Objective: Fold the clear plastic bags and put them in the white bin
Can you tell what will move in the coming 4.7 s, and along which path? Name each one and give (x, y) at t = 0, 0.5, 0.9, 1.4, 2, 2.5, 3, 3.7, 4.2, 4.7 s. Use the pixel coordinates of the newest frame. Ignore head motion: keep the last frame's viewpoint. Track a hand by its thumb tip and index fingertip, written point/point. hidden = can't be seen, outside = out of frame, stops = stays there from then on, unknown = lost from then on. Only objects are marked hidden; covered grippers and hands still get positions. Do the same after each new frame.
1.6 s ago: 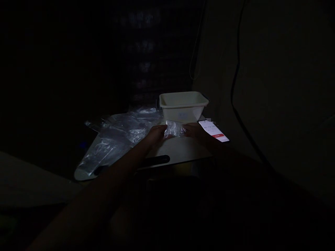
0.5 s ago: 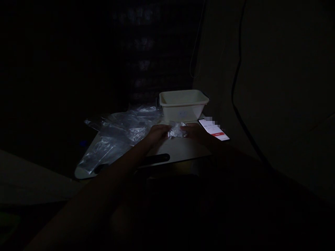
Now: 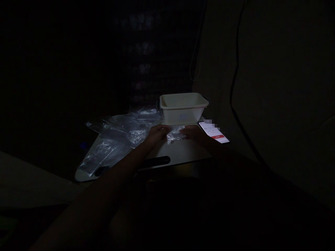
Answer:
small folded clear plastic bag: (176, 133) (176, 134) (175, 133) (176, 129) (177, 128) (182, 117) (187, 93) (176, 110) (172, 117) (173, 118)
left hand: (170, 129)/(169, 131) (170, 128)/(168, 132) (170, 128)/(168, 131) (174, 131)/(171, 134) (169, 132)/(170, 133) (161, 113)/(161, 112) (162, 105)/(161, 108) (164, 118)/(161, 115) stops
right hand: (180, 131)/(180, 132) (181, 129)/(182, 131) (181, 130)/(182, 132) (182, 128)/(182, 130) (181, 129)/(183, 131) (188, 120)/(191, 124) (192, 97)/(193, 99) (182, 112)/(184, 113) (178, 122)/(180, 123) (176, 113)/(173, 116)

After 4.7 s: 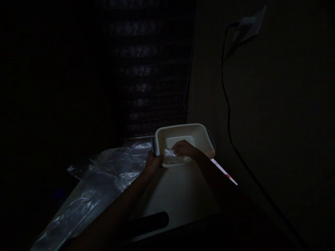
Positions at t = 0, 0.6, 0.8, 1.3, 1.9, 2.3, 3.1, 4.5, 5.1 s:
large clear plastic bag: hidden hidden hidden hidden hidden hidden (152, 160) (174, 173) (176, 181)
left hand: (162, 156)/(158, 152) (164, 158)/(159, 152) (163, 158)/(158, 152) (161, 153)/(159, 150) (160, 145)/(159, 146) (154, 143)/(157, 146) (150, 153)/(152, 157) (168, 159)/(167, 163) (165, 158)/(163, 163)
right hand: (175, 149)/(172, 152) (168, 161)/(166, 163) (168, 158)/(166, 160) (192, 138)/(188, 138) (195, 140)/(191, 141) (193, 139)/(190, 142) (170, 157)/(165, 154) (184, 161)/(181, 162) (186, 160)/(187, 164)

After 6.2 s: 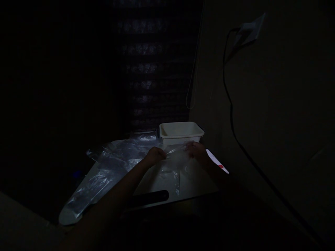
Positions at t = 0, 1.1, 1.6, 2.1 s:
large clear plastic bag: (176, 167) (177, 155) (175, 166) (176, 175)
left hand: (165, 158)/(166, 159) (159, 145)/(159, 145) (156, 174)/(158, 172) (165, 166)/(167, 160)
right hand: (187, 144)/(186, 148) (194, 136)/(191, 135) (196, 183)/(195, 185) (185, 160)/(182, 160)

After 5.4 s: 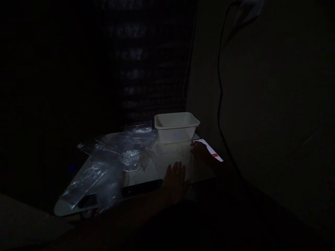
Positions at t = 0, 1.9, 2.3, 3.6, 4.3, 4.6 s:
left hand: (189, 181)/(185, 167) (180, 166)/(179, 163) stops

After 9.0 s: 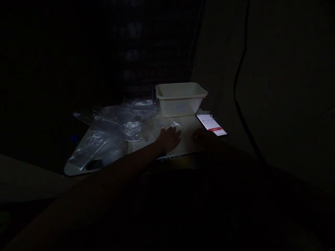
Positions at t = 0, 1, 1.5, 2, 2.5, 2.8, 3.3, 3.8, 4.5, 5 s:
left hand: (181, 140)/(181, 133) (175, 135)/(176, 129) (172, 135)/(170, 130) (176, 139)/(177, 131) (176, 138)/(176, 131) (177, 138)/(177, 131) (177, 132)/(177, 128) (156, 127)/(151, 131) (157, 126)/(157, 122) (160, 134)/(154, 124)
right hand: (192, 141)/(190, 139) (187, 156)/(180, 144) (184, 147)/(179, 140) (184, 137)/(180, 135) (178, 137)/(176, 125) (181, 155)/(178, 134) (182, 141)/(177, 136) (191, 137)/(188, 139) (173, 135)/(166, 135) (175, 133)/(165, 131)

